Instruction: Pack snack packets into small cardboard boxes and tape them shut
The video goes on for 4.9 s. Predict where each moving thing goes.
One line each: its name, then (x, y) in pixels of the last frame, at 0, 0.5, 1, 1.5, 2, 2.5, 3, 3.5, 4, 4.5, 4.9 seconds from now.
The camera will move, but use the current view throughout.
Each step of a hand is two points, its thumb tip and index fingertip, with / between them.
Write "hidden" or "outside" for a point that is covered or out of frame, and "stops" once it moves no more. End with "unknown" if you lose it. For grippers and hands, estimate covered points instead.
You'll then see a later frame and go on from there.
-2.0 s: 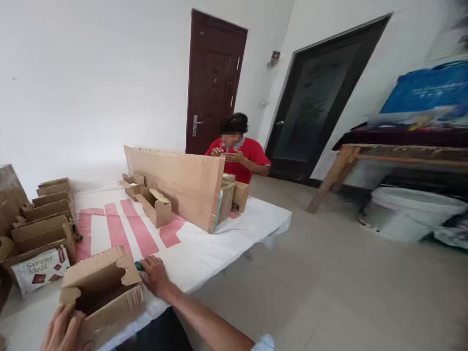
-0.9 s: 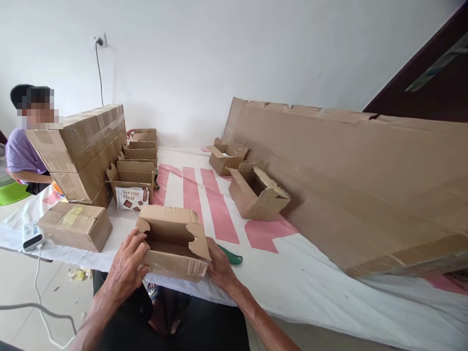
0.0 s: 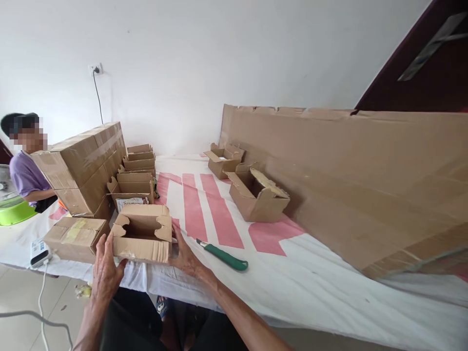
small open cardboard box: (143, 235) (165, 237) (164, 239) (167, 243) (166, 244) (164, 242) (164, 239) (164, 237) (162, 234) (127, 202) (127, 199)
white Super Meal snack packet: (130, 203) (130, 203) (130, 207) (135, 201) (140, 195) (141, 190) (140, 192) (139, 193) (139, 193) hidden hidden
left hand: (121, 256)/(114, 232) (127, 231)/(127, 220) (136, 216)/(132, 215) (139, 211)/(135, 210) (142, 203)/(137, 202) (144, 197)/(139, 197) (139, 208)/(138, 200) (134, 213)/(134, 213) (161, 261)/(168, 244) (125, 212)/(130, 207) (125, 211)/(132, 203)
right hand: (163, 260)/(173, 220) (182, 266)/(193, 229) (182, 266)/(194, 230) (183, 265)/(197, 231) (184, 265)/(197, 231) (183, 266)/(198, 229) (183, 265)/(196, 229) (183, 265)/(197, 229) (181, 263)/(188, 230) (222, 255)/(219, 243) (222, 252)/(223, 249)

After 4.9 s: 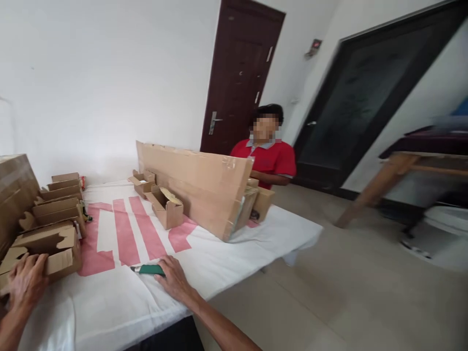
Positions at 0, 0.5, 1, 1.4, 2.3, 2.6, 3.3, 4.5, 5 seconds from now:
small open cardboard box: (45, 255) (48, 251) (49, 254) (50, 258) (43, 269) stops
green utility knife: (151, 269) (151, 269) (151, 269) (151, 269) (151, 269) (149, 284) (113, 285) (114, 289) (101, 300)
small cardboard box with yellowish tape: outside outside outside outside (1, 350) (19, 345) (78, 319) (98, 307) (99, 310)
right hand: (158, 276)/(158, 272) (158, 275)/(158, 272) (157, 274)/(158, 269) (160, 279)/(159, 274) (160, 279)/(159, 276) (162, 281)/(162, 276) (130, 283)/(131, 289) (132, 289)/(132, 287) (131, 290)/(128, 286)

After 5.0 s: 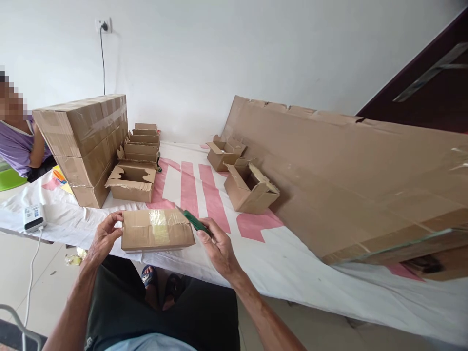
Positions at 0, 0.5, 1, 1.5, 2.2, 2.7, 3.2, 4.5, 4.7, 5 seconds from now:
green utility knife: (195, 221) (174, 223) (177, 224) (177, 228) (168, 230) (165, 229) (163, 227) (173, 220) (195, 218) (215, 214)
small cardboard box with yellowish tape: (157, 229) (159, 230) (163, 235) (163, 236) (164, 237) (165, 237) (165, 236) (159, 231) (160, 230) (158, 227)
left hand: (126, 228)/(122, 224) (126, 225)/(124, 227) (135, 232)/(139, 229) (143, 248)/(142, 237) (143, 256)/(141, 237) (142, 255)/(140, 238) (141, 255)/(140, 238) (139, 246)/(137, 231) (139, 245)/(136, 230) (144, 237)/(137, 221)
right hand: (199, 229)/(193, 225) (184, 224)/(179, 227) (189, 225)/(188, 233) (188, 228)/(183, 233) (181, 228)/(177, 234) (176, 225)/(176, 233) (174, 223)/(176, 233) (183, 218)/(190, 222) (203, 212)/(209, 221) (220, 219)/(217, 218)

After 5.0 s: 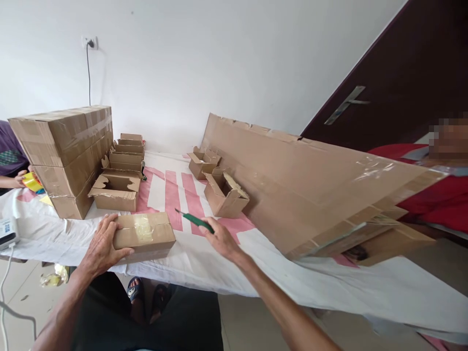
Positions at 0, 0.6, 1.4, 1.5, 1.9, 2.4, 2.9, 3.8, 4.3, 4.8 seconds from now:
green utility knife: (196, 220) (187, 232) (201, 240) (201, 240) (201, 240) (201, 240) (201, 240) hidden hidden hidden
left hand: (128, 247)/(121, 232) (122, 236)/(126, 233) (126, 246)/(125, 204) (124, 246)/(125, 205) (123, 248)/(125, 208) (123, 252)/(126, 211) (123, 246)/(124, 212) (114, 231)/(109, 220) (128, 235)/(118, 214) (129, 240)/(123, 219)
right hand: (201, 225)/(198, 225) (174, 232)/(170, 219) (161, 256)/(157, 248) (161, 256)/(157, 248) (159, 256)/(154, 232) (156, 246)/(153, 224) (169, 214)/(164, 205) (154, 232)/(160, 227) (150, 239)/(155, 231) (152, 243)/(154, 233)

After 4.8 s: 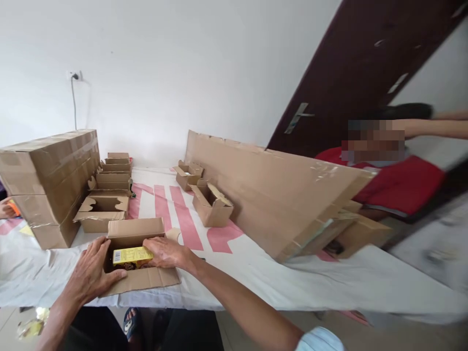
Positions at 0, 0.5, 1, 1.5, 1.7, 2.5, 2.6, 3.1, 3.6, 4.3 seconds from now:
yellow snack box: (132, 255) (131, 258) (133, 257) (132, 256) (134, 252) (119, 220) (120, 219) (120, 213) (116, 203) (121, 206)
left hand: (121, 267)/(113, 243) (123, 265)/(113, 242) (125, 272)/(116, 243) (122, 262)/(119, 247) (120, 260)/(118, 242) (110, 223)/(105, 217) (109, 223)/(104, 218) (114, 226)/(114, 223) (114, 217)/(111, 216) (119, 218)/(115, 221)
right hand: (145, 267)/(147, 256) (143, 267)/(144, 252) (151, 262)/(147, 255) (146, 262)/(147, 256) (149, 258)/(147, 250) (141, 229)/(138, 219) (140, 224)/(138, 216) (131, 209)/(126, 197) (122, 212)/(125, 194) (122, 210)/(123, 204)

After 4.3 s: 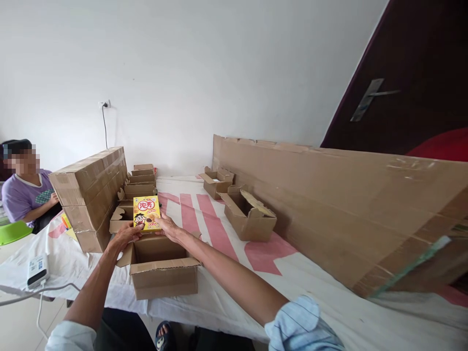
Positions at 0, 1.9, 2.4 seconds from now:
small cardboard box with yellowish tape: (162, 266) (165, 292) (168, 292)
yellow snack box: (148, 214) (115, 224) (132, 242)
left hand: (146, 226)/(143, 229) (104, 238)/(103, 227) (118, 242)/(126, 234)
right hand: (149, 218)/(149, 213) (181, 261)/(165, 250) (181, 261)/(168, 246)

